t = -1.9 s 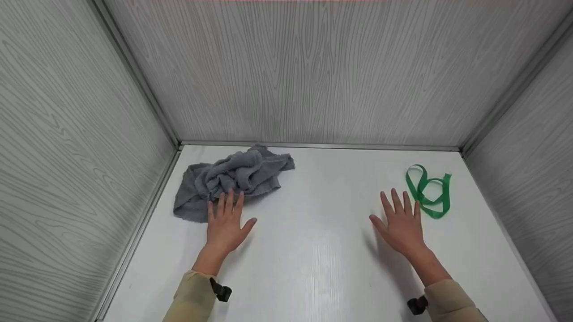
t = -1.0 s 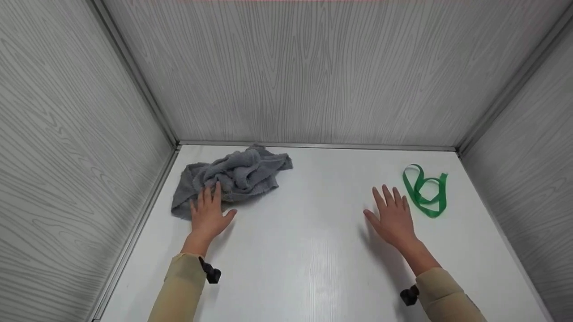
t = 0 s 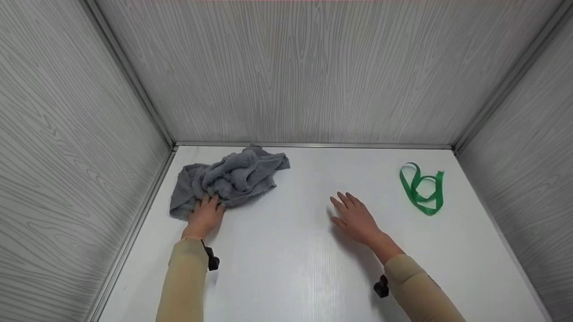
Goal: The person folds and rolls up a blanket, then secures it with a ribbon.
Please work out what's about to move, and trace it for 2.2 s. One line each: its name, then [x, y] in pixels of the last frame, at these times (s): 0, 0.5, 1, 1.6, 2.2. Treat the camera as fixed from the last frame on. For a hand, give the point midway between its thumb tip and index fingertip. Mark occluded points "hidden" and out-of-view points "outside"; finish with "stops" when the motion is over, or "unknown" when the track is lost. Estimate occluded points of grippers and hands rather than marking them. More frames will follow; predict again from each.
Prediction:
gray checkered blanket: [229, 178] [238, 183] [259, 187] [295, 199] [310, 201]
left hand: [217, 195] [231, 204] [254, 213] [285, 227] [283, 225]
right hand: [329, 203] [335, 203] [334, 201] [327, 207] [357, 198]

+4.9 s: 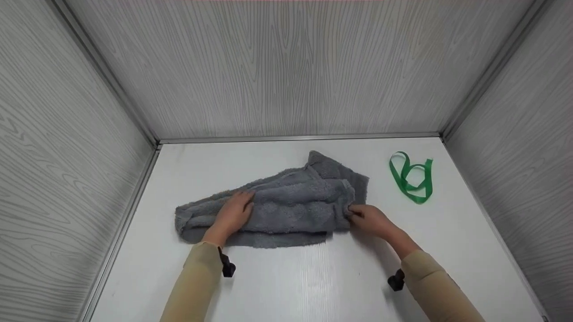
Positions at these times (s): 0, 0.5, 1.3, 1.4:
left hand: [250, 193] [258, 190] [201, 161] [186, 161]
right hand: [349, 213] [349, 212] [368, 195] [371, 187]

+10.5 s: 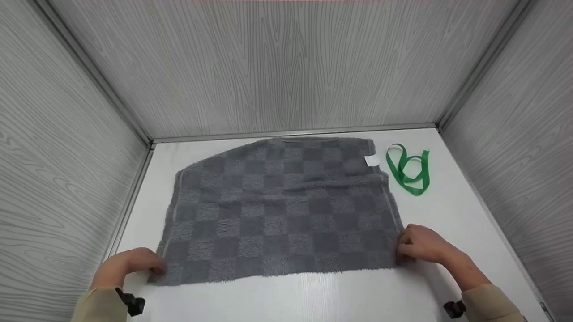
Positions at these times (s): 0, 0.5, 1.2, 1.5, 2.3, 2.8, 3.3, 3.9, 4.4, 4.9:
left hand: [158, 263] [190, 240] [190, 227] [183, 192] [173, 180] [185, 178] [206, 176] [196, 159] [204, 175] [181, 189]
right hand: [399, 245] [380, 229] [378, 227] [366, 198] [360, 198] stops

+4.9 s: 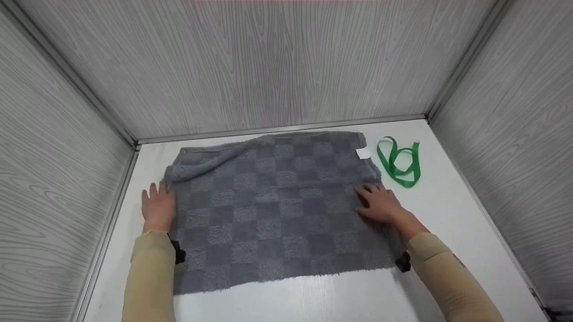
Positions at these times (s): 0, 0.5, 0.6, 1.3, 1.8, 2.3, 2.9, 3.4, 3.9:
left hand: [169, 191] [193, 200] [195, 199] [255, 213] unknown
right hand: [352, 193] [353, 192] [354, 184] [362, 160] [343, 163] [329, 167] [352, 137] [327, 180] [325, 183]

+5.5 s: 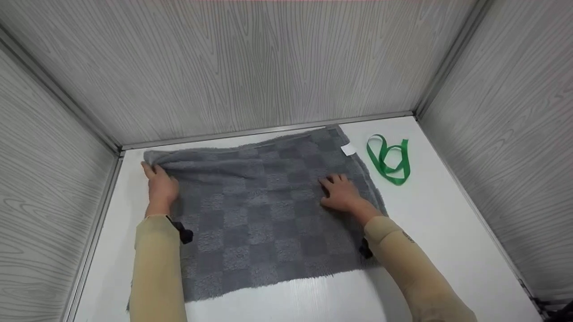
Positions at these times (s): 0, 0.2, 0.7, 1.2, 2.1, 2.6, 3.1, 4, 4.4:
left hand: [161, 168] [163, 166] [178, 192] [204, 192] unknown
right hand: [317, 183] [317, 183] [317, 182] [334, 161] [340, 164] [335, 173] [352, 210] [383, 253] [386, 243]

